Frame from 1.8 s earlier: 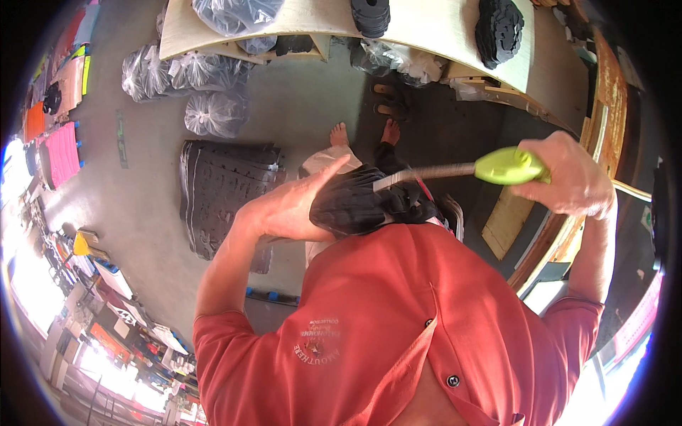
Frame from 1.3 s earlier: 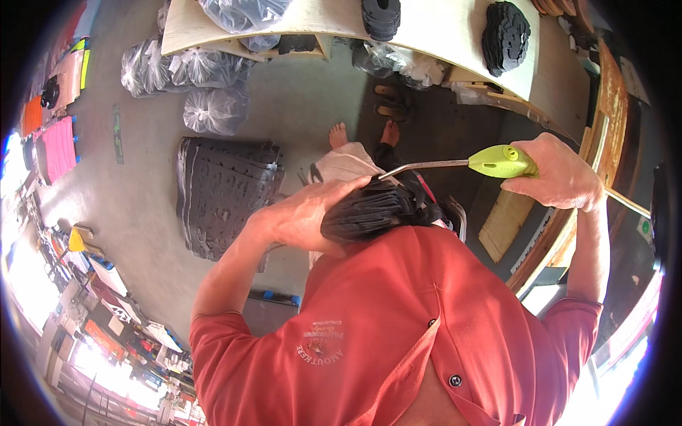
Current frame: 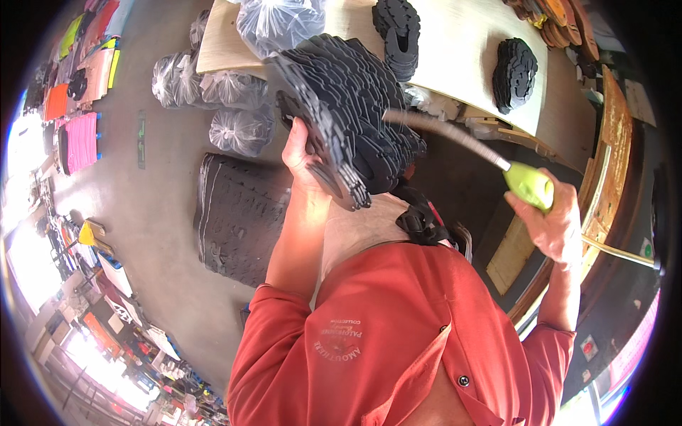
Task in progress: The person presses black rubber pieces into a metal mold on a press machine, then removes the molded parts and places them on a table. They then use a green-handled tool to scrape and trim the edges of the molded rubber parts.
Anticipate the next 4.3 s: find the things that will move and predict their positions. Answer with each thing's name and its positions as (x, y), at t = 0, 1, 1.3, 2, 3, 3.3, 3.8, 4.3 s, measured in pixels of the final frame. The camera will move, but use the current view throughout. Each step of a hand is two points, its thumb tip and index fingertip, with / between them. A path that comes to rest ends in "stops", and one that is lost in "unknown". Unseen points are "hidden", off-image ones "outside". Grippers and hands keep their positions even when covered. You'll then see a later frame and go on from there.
green-handled air gun with metal nozzle: (525, 183) (504, 198) (517, 183) (528, 197) (522, 192) (551, 172) (567, 177) (522, 183)
tall stack of black rubber sole pieces: (346, 115) (348, 105) (343, 108) (304, 120) (335, 122) (346, 129) (385, 212) (398, 235)
left hand: (289, 121)/(311, 100) (294, 105)/(317, 90) (285, 112)/(312, 90) (237, 112)/(299, 61) (266, 125)/(332, 88) (293, 149)/(327, 107) (356, 249)/(392, 167) (372, 267)/(414, 201)
right hand: (507, 200)/(515, 185) (503, 197)/(512, 184) (503, 198)/(512, 189) (513, 209)/(523, 193) (512, 204)/(516, 183) (529, 193)/(533, 172) (562, 205)/(576, 169) (537, 219)/(535, 176)

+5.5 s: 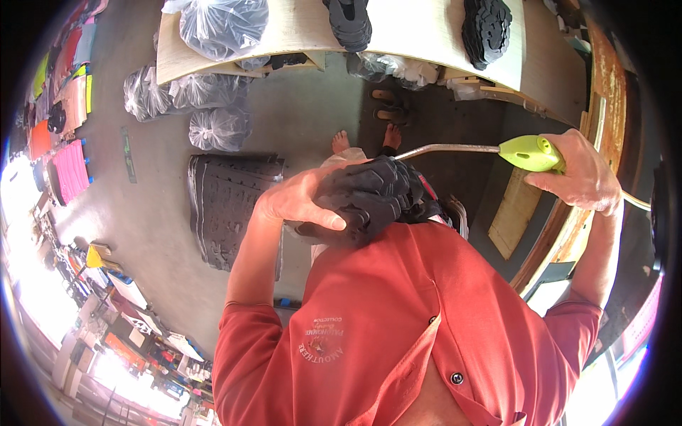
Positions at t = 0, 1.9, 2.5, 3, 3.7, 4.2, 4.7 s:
green-handled air gun with metal nozzle: (526, 152) (555, 116) stops
tall stack of black rubber sole pieces: (360, 199) (427, 110) (443, 134) (394, 163) (320, 89) (305, 22) (316, 18)
left hand: (340, 229)/(364, 166) (380, 81)/(415, 63) (362, 92)/(358, 63) (374, 177)/(386, 107) (300, 102)/(308, 72) (301, 27)/(295, 30) (316, 14)/(303, 27)
right hand: (532, 182)/(535, 140) (443, 142)/(455, 66) (470, 155)/(437, 105) (417, 173)/(381, 126) (319, 40)/(340, 44) outside outside

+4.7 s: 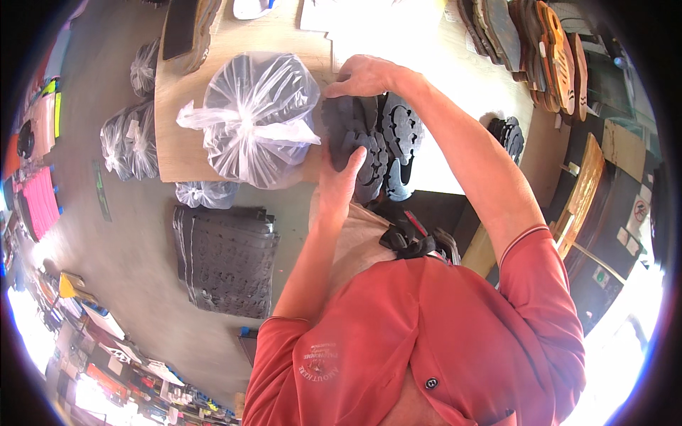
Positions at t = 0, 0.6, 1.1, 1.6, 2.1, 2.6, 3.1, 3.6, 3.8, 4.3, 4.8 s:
tall stack of black rubber sole pieces: (354, 141) (344, 128) (350, 133) (354, 133) (346, 138) stops
shorter stack of black rubber sole pieces: (507, 138) (507, 138) (507, 138) (507, 138) (507, 138) (492, 149) (488, 147) (510, 150) (495, 150) stops
left hand: (363, 149)/(332, 136) (353, 143)/(312, 124) (351, 141)/(314, 118) (351, 137)/(327, 109) (333, 142)/(313, 116) (489, 166)/(460, 146) (491, 164)/(469, 150) (488, 170)/(502, 135) (474, 164)/(492, 130) (475, 170)/(499, 133) (475, 166)/(499, 129)
right hand: (324, 95)/(344, 89) (412, 122)/(412, 115) (410, 114)/(412, 105) (366, 89)/(360, 82) (409, 102)/(414, 84) (495, 160)/(486, 163) (493, 158)/(475, 151) (513, 172)/(528, 146) (492, 168)/(515, 125) (480, 173)/(513, 126) (487, 165)/(506, 134)

